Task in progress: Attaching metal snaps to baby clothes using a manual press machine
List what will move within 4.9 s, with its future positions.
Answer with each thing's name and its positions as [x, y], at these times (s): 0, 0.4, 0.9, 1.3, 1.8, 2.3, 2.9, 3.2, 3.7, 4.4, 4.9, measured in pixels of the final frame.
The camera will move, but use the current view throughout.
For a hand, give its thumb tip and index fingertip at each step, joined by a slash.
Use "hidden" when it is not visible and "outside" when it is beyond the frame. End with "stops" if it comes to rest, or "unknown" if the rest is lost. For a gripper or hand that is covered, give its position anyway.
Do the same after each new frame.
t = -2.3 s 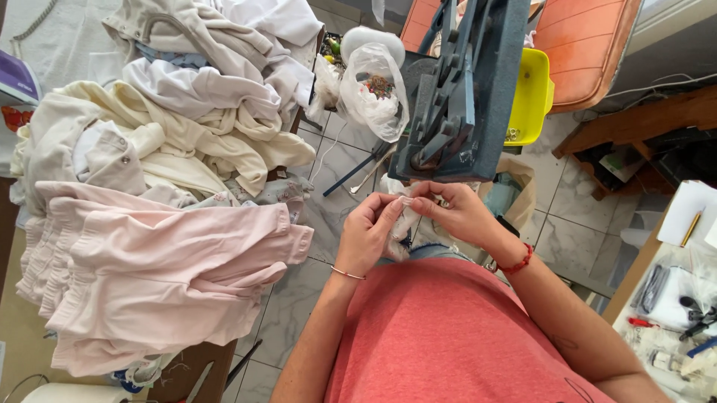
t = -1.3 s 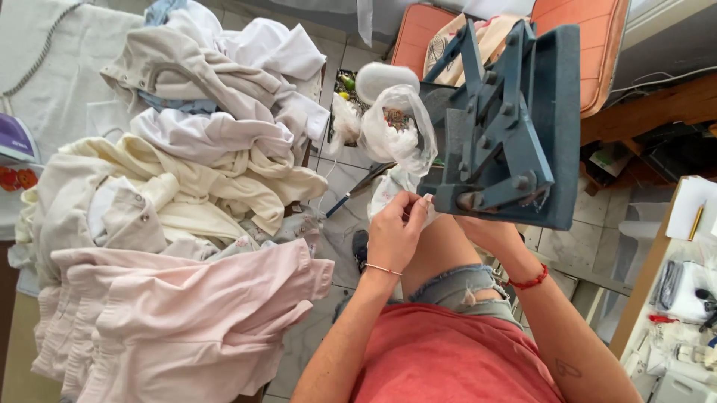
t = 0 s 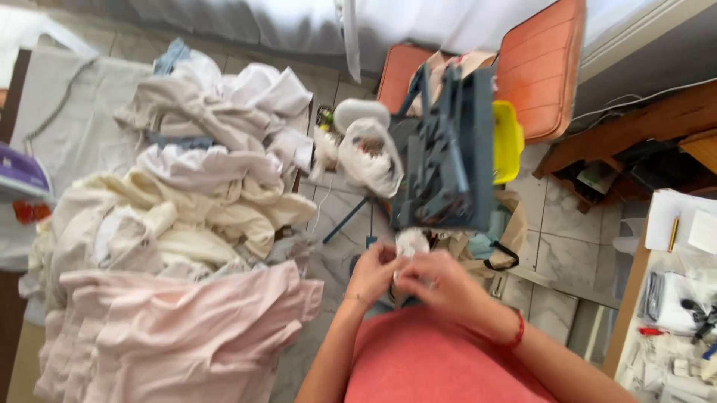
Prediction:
pale printed baby bodysuit with pink trim: [410, 249] [415, 263] [404, 260] [401, 253] [416, 262] [415, 264] [412, 263] stops
left hand: [406, 257]/[398, 257] [406, 252]/[406, 257] [399, 261]/[389, 261] [393, 243]/[390, 251] [411, 252]/[413, 251] [413, 254]/[415, 257] [412, 255]/[414, 258] [412, 254]/[414, 257] [406, 252]/[409, 259] [400, 244]/[405, 244] [406, 248]/[412, 249]
right hand: [397, 282]/[398, 283] [471, 160]/[471, 162] [454, 122]/[459, 125] [458, 125]/[463, 130] [425, 202]/[428, 206] [452, 201]/[446, 198] [492, 154]/[497, 160] [497, 170]/[498, 171] [500, 161]/[497, 156] [426, 204]/[420, 202] [421, 229]/[421, 227]

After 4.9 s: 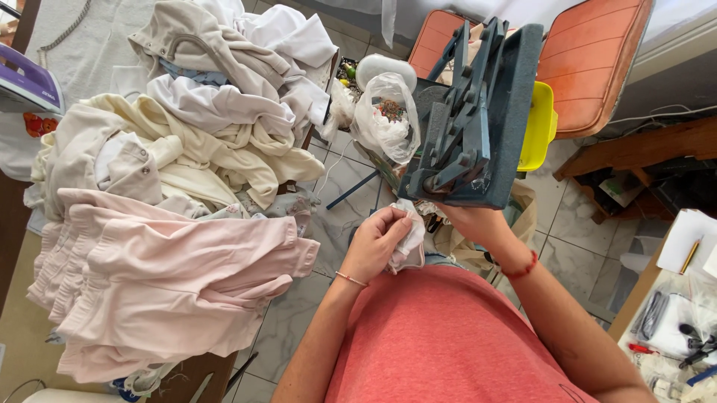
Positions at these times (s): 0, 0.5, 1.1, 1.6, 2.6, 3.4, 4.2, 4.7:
pale printed baby bodysuit with pink trim: [407, 235] [415, 221] [403, 209] [406, 214] [397, 253] [466, 251] [513, 254] [556, 266]
left hand: [410, 219]/[415, 222] [404, 190]/[404, 196] [400, 187]/[399, 193] [397, 186]/[396, 192] [415, 246]/[416, 254] [481, 270]/[474, 278] [507, 291]/[517, 294] [550, 303]/[557, 310]
right hand: [429, 204]/[428, 202] [426, 195]/[419, 184] [437, 197]/[422, 183] [432, 196]/[423, 187] [432, 275]/[436, 266] [506, 257]/[495, 256] [516, 307]/[519, 301] [544, 319]/[548, 313]

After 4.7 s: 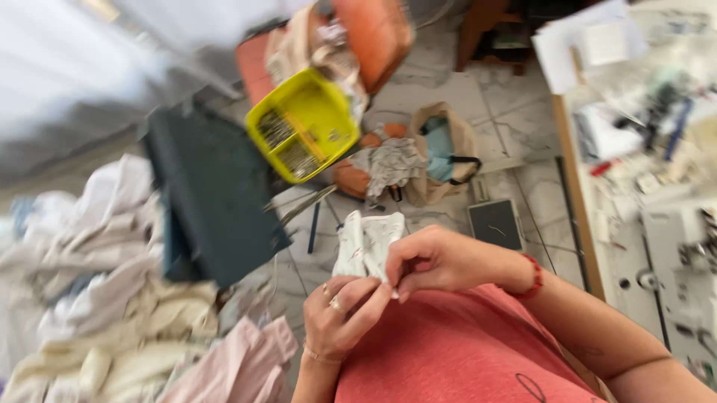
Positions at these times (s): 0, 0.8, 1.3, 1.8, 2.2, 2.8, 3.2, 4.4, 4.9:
pale printed baby bodysuit with pink trim: [367, 246] [530, 223] [546, 224] [559, 209] [535, 206] [543, 210] [548, 212] [527, 209] [479, 220]
left hand: [377, 287]/[387, 288] [524, 248]/[524, 247] [561, 255]/[549, 251] [567, 240]/[574, 253] [550, 234]/[558, 250] [573, 246]/[561, 254] [578, 247]/[565, 254] [530, 238]/[532, 237] [488, 229]/[490, 227]
right hand: [393, 296]/[393, 288] [604, 220]/[603, 214] [616, 226]/[613, 219] [580, 247]/[578, 245] [568, 249]/[559, 242] [563, 255]/[553, 246] [564, 253]/[559, 250] [563, 244]/[555, 237] [614, 234]/[611, 231]

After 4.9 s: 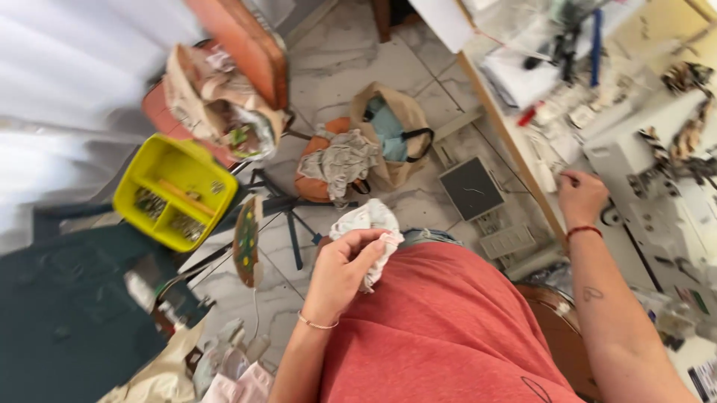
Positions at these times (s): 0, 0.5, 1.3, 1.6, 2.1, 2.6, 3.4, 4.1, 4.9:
pale printed baby bodysuit with pink trim: [371, 235] [284, 299] [219, 369] [221, 371] [220, 380] [222, 376] [236, 355] [317, 286] [335, 276]
left hand: [381, 243]/[387, 237] [292, 298]/[301, 296] [216, 362]/[230, 363] [208, 366]/[225, 360] [205, 375]/[221, 368] [206, 374]/[223, 366] [225, 350]/[239, 352] [303, 283]/[312, 293] [320, 277]/[328, 282]
right hand: [565, 177]/[562, 174] [282, 221]/[272, 215] [212, 195]/[214, 193] [167, 271]/[162, 271] [177, 328]/[169, 313] [180, 325]/[179, 312] [197, 272]/[194, 274] [432, 180]/[428, 173] [571, 175]/[568, 167]

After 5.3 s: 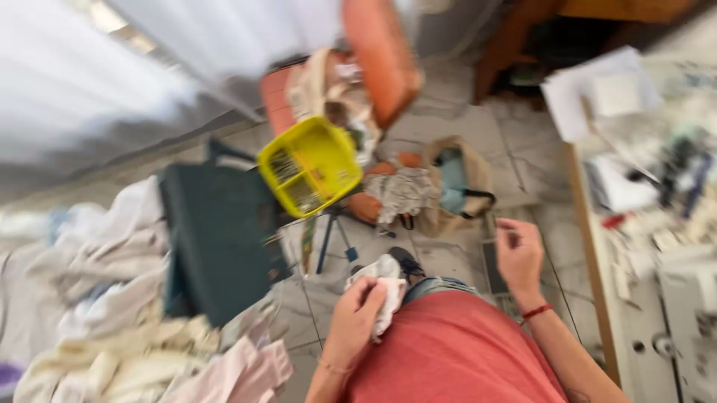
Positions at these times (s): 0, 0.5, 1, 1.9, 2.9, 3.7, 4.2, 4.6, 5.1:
pale printed baby bodysuit with pink trim: [383, 287] [317, 324] [289, 337] [288, 329] [287, 330] [285, 334] [282, 332] [281, 326] [285, 289]
left hand: [383, 287]/[386, 295] [315, 320]/[323, 323] [283, 328]/[294, 326] [280, 322]/[291, 318] [279, 323]/[292, 319] [272, 322]/[283, 318] [269, 323]/[281, 317] [260, 322]/[273, 313] [241, 295]/[252, 292]
right hand: [504, 233]/[502, 225] [286, 167]/[290, 168] [288, 151]/[297, 149] [279, 253]/[271, 254] [342, 175]/[343, 170] [287, 247]/[283, 249] [262, 281]/[263, 276] [279, 311]/[280, 306] [308, 251]/[295, 248]

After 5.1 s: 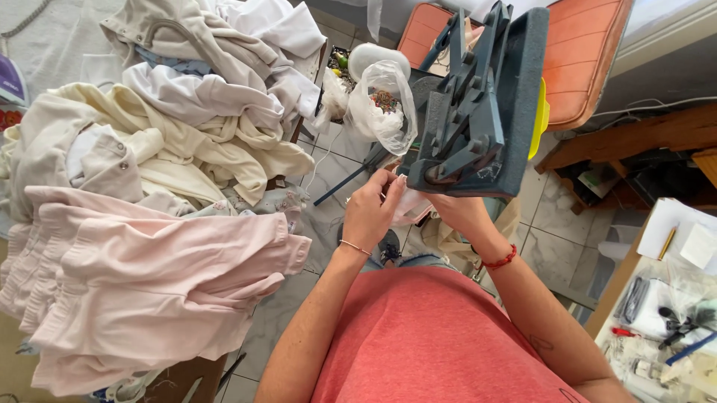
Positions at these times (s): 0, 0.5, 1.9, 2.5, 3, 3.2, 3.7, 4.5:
pale printed baby bodysuit with pink trim: [410, 204] [398, 188] [395, 224] [417, 258] [405, 245] [407, 245] [441, 233] [448, 301]
left hand: [401, 181]/[400, 186] [397, 179]/[397, 186] [404, 214]/[402, 215] [412, 260]/[409, 265] [420, 268]/[421, 265] [427, 271]/[418, 270] [454, 266]/[439, 258] [384, 320]/[378, 344]
right hand: [436, 187]/[425, 176] [442, 193]/[433, 182] [430, 264]/[424, 265] [437, 302]/[429, 300] [435, 265]/[428, 251] [435, 264]/[425, 260] [461, 250]/[453, 257] [512, 288]/[511, 318]

